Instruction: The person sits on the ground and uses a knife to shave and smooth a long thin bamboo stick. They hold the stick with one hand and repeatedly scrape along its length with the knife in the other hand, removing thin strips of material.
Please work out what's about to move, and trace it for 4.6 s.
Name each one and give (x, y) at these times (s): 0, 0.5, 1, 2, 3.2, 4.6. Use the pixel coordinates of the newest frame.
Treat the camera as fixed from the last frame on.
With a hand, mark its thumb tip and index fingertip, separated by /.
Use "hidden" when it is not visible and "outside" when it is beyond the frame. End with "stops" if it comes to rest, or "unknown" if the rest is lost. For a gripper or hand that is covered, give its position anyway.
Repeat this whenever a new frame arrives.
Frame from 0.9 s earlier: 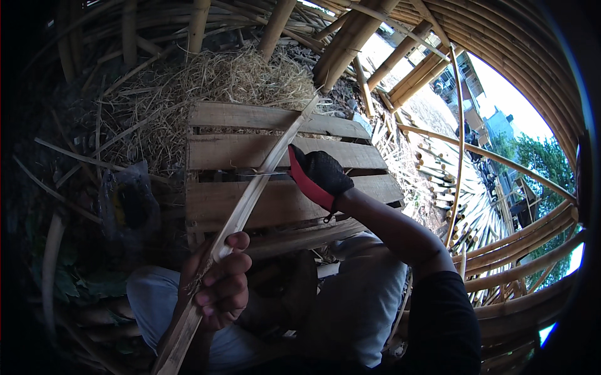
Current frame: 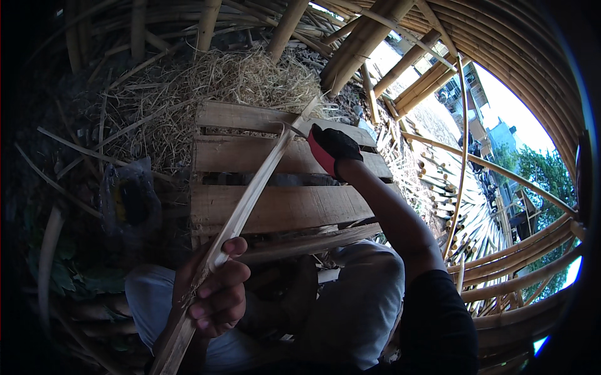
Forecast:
long thin bamboo stick: (237, 221) (218, 231) (234, 234) (234, 235) (230, 237) (201, 92)
pink-handled knife: (302, 134) (252, 173) (274, 161) (270, 184) (271, 167) (337, 139)
left hand: (215, 239)/(228, 247) (203, 242)/(218, 249) (216, 251)/(237, 256) (212, 252)/(230, 262) (210, 244)/(228, 259) (187, 77)/(189, 101)
right hand: (314, 128)/(320, 145) (270, 167)/(277, 173) (285, 172)/(284, 166) (284, 166)/(289, 173) (283, 168)/(307, 186) (334, 150)/(341, 136)

